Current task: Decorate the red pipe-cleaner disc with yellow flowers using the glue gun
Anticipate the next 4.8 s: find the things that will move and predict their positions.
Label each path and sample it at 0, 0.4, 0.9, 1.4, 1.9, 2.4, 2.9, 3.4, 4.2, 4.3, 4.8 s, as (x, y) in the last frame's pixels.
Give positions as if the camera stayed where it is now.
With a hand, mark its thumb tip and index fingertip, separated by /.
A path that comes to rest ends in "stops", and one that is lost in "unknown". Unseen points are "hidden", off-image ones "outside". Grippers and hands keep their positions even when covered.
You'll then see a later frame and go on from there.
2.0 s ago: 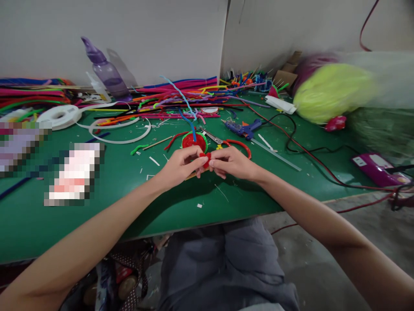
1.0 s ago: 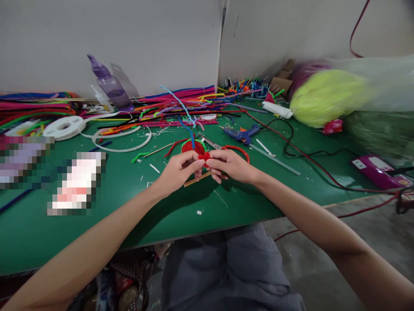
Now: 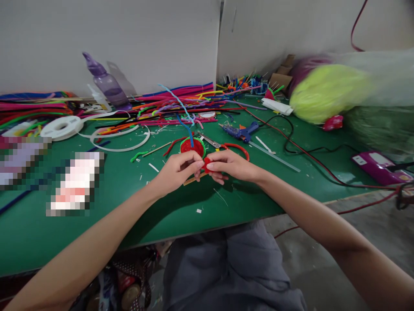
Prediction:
right hand: (205, 166)/(213, 174) (205, 168)/(207, 177) (204, 169)/(207, 177) (207, 166)/(213, 174) (208, 167)/(215, 172) (204, 164)/(214, 170) (204, 169)/(211, 175) (208, 163)/(214, 168) (207, 166)/(215, 170) (207, 169)/(215, 171) (209, 162)/(211, 164)

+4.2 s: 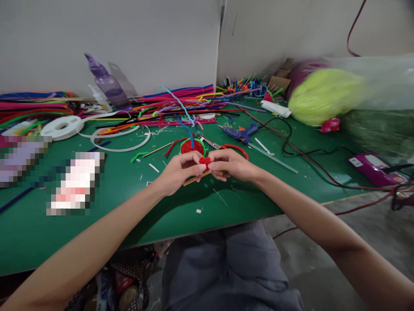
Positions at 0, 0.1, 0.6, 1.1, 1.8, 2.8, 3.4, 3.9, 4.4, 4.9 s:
left hand: (207, 168)/(199, 171) (208, 170)/(199, 173) (208, 170)/(198, 171) (209, 174)/(205, 160) (209, 172)/(204, 164) (204, 161)/(200, 155) (206, 165)/(202, 172) (202, 160)/(201, 165) (206, 164)/(201, 167) (207, 163)/(201, 164)
right hand: (207, 167)/(215, 170) (208, 169)/(215, 172) (209, 162)/(211, 164) (210, 161)/(214, 163) (209, 162)/(213, 164) (209, 162)/(210, 165) (208, 170)/(211, 172) (206, 164)/(209, 165) (207, 170)/(211, 169) (207, 165)/(208, 165)

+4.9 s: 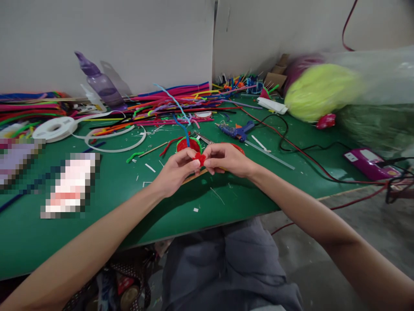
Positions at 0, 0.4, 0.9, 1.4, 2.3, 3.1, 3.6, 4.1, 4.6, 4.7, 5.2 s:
left hand: (202, 162)/(196, 163) (203, 167)/(197, 169) (206, 170)/(198, 173) (206, 170)/(198, 173) (205, 168)/(197, 171) (201, 159)/(198, 169) (203, 164)/(199, 166) (202, 160)/(199, 169) (201, 160)/(197, 168) stops

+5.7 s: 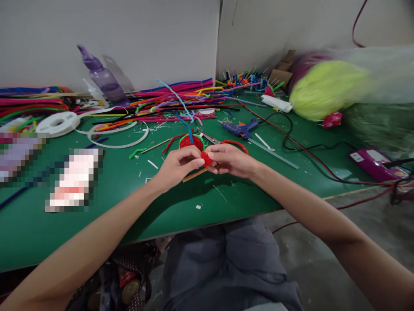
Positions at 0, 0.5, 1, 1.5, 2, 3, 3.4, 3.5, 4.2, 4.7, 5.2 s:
small red pipe-cleaner disc: (206, 159) (204, 154) (202, 156) (203, 156) (205, 156) (203, 155) (203, 154) (202, 153) (203, 156) (201, 152) (204, 157)

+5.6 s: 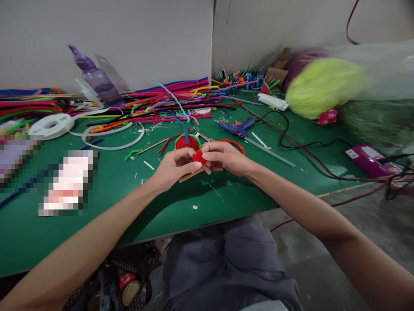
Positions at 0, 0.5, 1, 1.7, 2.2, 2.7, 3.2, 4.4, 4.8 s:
left hand: (202, 165)/(198, 165) (205, 169)/(198, 168) (202, 162)/(197, 163) (204, 172)/(197, 173) (201, 160)/(195, 165) (199, 159)/(197, 161) (199, 157)/(196, 159) (200, 159)/(197, 165) (202, 164)/(196, 170)
right hand: (201, 156)/(207, 163) (199, 162)/(205, 167) (201, 160)/(206, 164) (203, 172)/(205, 172) (201, 159)/(208, 164) (200, 162)/(207, 165) (200, 159)/(205, 161) (199, 164)/(203, 162) (201, 167)/(203, 168)

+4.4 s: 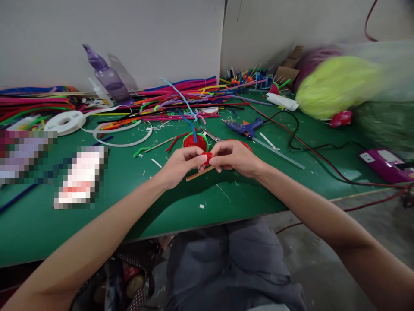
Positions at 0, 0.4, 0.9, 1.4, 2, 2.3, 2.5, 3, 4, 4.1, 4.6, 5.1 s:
right hand: (208, 162)/(211, 161) (210, 165)/(212, 167) (210, 158)/(214, 159) (209, 158)/(214, 158) (209, 158)/(214, 159) (210, 162)/(212, 162) (210, 159)/(211, 160) (207, 162)/(211, 162) (205, 162)/(207, 160) (205, 161)/(207, 161) (208, 153)/(209, 163) (209, 156)/(205, 156)

